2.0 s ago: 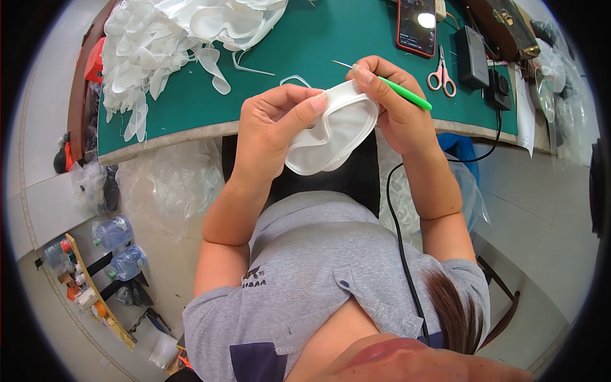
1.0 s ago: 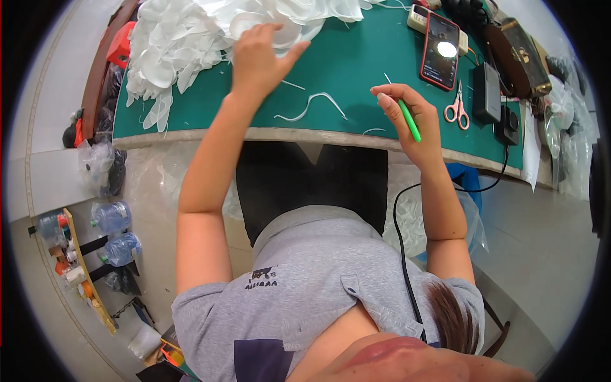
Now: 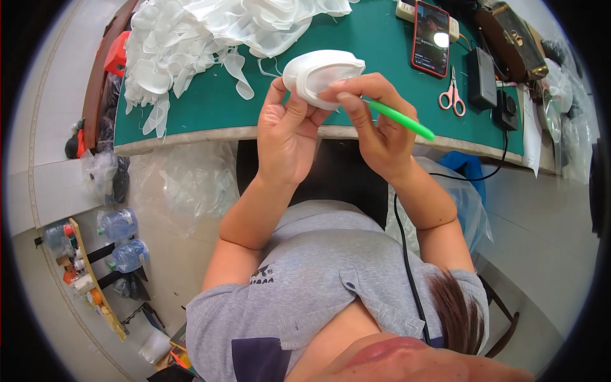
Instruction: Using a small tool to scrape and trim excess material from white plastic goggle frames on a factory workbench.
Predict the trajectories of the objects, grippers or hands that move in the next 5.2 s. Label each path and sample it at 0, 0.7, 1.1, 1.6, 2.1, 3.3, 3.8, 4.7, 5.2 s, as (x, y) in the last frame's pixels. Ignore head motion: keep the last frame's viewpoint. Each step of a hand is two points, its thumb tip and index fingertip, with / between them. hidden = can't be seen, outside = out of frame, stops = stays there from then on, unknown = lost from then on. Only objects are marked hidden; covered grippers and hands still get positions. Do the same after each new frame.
green-handled scraping tool: (391, 115) (438, 112) (397, 114) (383, 99) (403, 85) (357, 120) (388, 84) (362, 128) (348, 123)
white plastic goggle frame: (323, 77) (308, 77) (308, 79) (298, 81) (199, 72) (290, 83) (291, 84) (311, 98) (301, 90)
long looped white plastic strip: hidden hidden hidden (354, 52) (341, 59) (328, 98) (363, 89) (378, 85) (378, 85)
left hand: (296, 88)/(298, 74) (282, 93)/(281, 75) (287, 91)/(287, 79) (284, 98)/(276, 90) (155, 118)/(149, 91) (238, 85)/(278, 64) (298, 104)/(270, 62) (286, 94)/(298, 90) (290, 96)/(297, 89)
right hand: (338, 100)/(339, 90) (401, 77)/(424, 84) (359, 84)/(380, 86) (368, 71)/(370, 60) (395, 70)/(397, 69) (327, 106)/(331, 102) (369, 69)/(371, 61) (334, 110)/(337, 102) (323, 112)/(326, 106)

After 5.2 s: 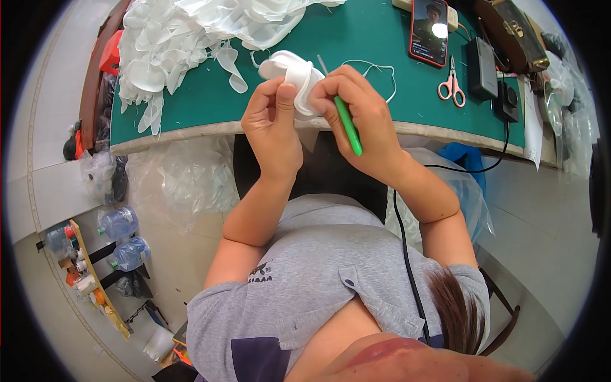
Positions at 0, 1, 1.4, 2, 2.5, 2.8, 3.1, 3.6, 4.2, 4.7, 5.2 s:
green-handled scraping tool: (344, 115) (341, 119) (375, 95) (394, 82) (405, 75) (419, 80) (406, 86) (394, 89) (451, 98) (466, 102) (420, 123)
white plastic goggle frame: (295, 82) (298, 85) (297, 89) (306, 78) (343, 91) (351, 84) (342, 82) (330, 79) (320, 111) (336, 126) (339, 144)
pink-handled scissors: (452, 84) (452, 84) (452, 84) (452, 84) (452, 84) (452, 84) (452, 84) (452, 84) (458, 95) (461, 101) (390, 121)
left hand: (283, 88)/(290, 81) (283, 81)/(290, 82) (260, 81)/(275, 77) (266, 87)/(278, 86) (321, 120)/(329, 124) (311, 120)/(318, 116) (316, 87)/(327, 77) (328, 109)/(317, 82) (323, 104)/(321, 81) (341, 118)/(343, 93) (349, 139)/(353, 117)
right hand: (318, 103)/(321, 98) (319, 109)/(319, 106) (350, 79)/(353, 78) (359, 63)/(368, 66) (369, 66)/(380, 64) (385, 69)/(402, 69) (372, 76)/(389, 81) (359, 83)/(370, 84) (434, 62)/(428, 59) (463, 110)/(472, 109) (409, 133)/(402, 106)

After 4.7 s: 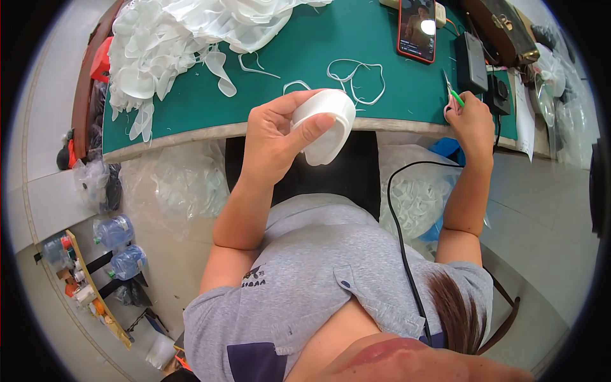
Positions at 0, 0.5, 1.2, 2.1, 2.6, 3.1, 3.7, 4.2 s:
green-handled scraping tool: (456, 97) (410, 119) (412, 126) (424, 117) (418, 118) (409, 127) (430, 89) (445, 90)
white plastic goggle frame: (325, 125) (328, 143) hidden (328, 151) (328, 151) (330, 154) (328, 148) (325, 90)
pink-handled scissors: (451, 96) (379, 118) (380, 124) (390, 105) (390, 115) (379, 129) (410, 84) (414, 92)
left hand: (329, 118)/(331, 92) (338, 138)/(341, 116) unknown
right hand: (453, 105)/(462, 104) (398, 130)/(391, 103) (400, 143)/(388, 116) (405, 130)/(397, 106) (409, 129)/(399, 107) (398, 143)/(385, 120) (420, 97)/(414, 77) (447, 66)/(419, 93)

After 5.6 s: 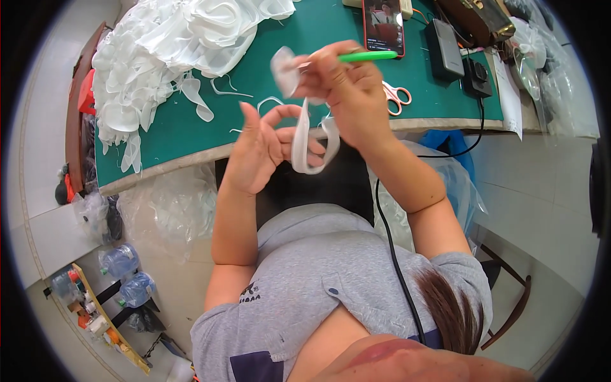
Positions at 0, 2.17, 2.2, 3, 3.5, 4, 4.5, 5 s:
green-handled scraping tool: (358, 57) (360, 105) (359, 104) (383, 120) (374, 69) (395, 82) (405, 98) (392, 128)
white plastic goggle frame: (313, 138) (279, 115) (279, 115) (311, 163) (304, 152) (294, 157) (301, 157) (299, 161)
pink-handled scissors: (391, 95) (391, 95) (391, 95) hidden hidden (384, 87) (383, 86) (355, 131)
left hand: (235, 102)/(299, 112) (290, 144)/(258, 77) (289, 143)/(258, 77) (323, 163)/(329, 151) (310, 157)/(318, 148) (310, 156)/(311, 127) (314, 157)/(317, 132) (308, 161)/(314, 135)
right hand: (334, 54)/(317, 55) (329, 110)/(335, 101) (330, 109)/(336, 101) (338, 124)/(329, 111) (326, 59)/(330, 73) (396, 91)/(397, 78) (398, 106)/(398, 91) (379, 146)/(365, 122)

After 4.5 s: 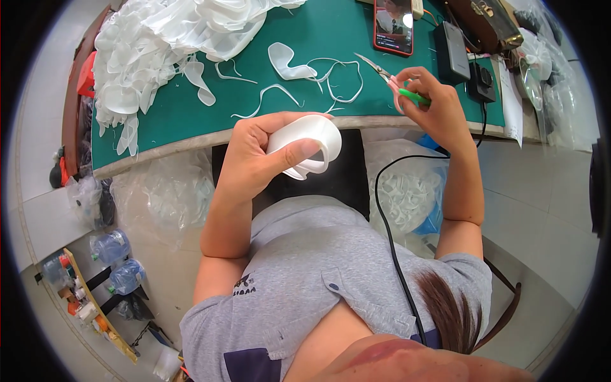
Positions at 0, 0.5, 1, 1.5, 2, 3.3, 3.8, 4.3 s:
green-handled scraping tool: (411, 95) (397, 123) (395, 125) (397, 128) (396, 129) (417, 90) (406, 122) (487, 177)
white plastic goggle frame: (305, 145) (303, 148) (305, 153) (309, 162) hidden (314, 145) (361, 126) (453, 172)
pink-handled scissors: (390, 81) (360, 124) (358, 125) (361, 133) (361, 135) (400, 88) (396, 84) (396, 84)
left hand: (319, 145)/(323, 120) (314, 148)/(320, 123) (317, 151)/(322, 129) (324, 165)/(329, 144) unknown
right hand: (403, 103)/(405, 88) (383, 140)/(371, 116) (380, 143)/(369, 115) (384, 146)/(372, 120) (386, 147)/(372, 123) (415, 99)/(407, 76) (384, 140)/(391, 134) (473, 179)/(477, 177)

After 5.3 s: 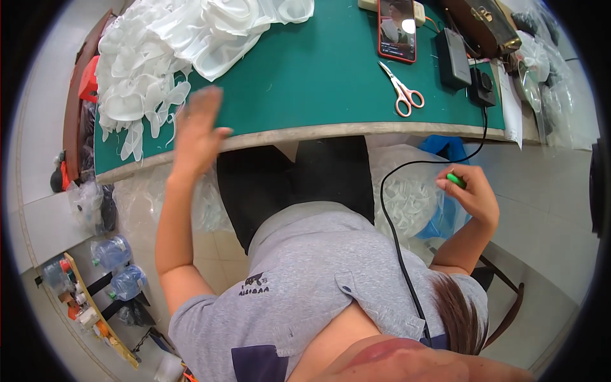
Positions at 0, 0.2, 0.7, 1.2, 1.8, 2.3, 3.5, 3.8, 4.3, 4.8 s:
green-handled scraping tool: (454, 180) (416, 97) outside outside outside hidden (387, 113) (319, 116) (323, 131) (398, 84)
sheet of joined white goggle frames: hidden hidden outside outside (267, 19) (255, 60) (293, 96) (292, 94) (286, 111) (290, 110)
left hand: (222, 130)/(214, 94) (139, 131)/(135, 115) (222, 100)/(220, 90) (116, 90)/(98, 94) (87, 73)/(80, 71) (226, 125)/(237, 57) (217, 136)/(207, 123) (225, 139)/(208, 125) (318, 161)/(313, 143) (301, 143)/(300, 124)
right hand: (439, 183)/(443, 183) (402, 106)/(407, 97) outside unknown

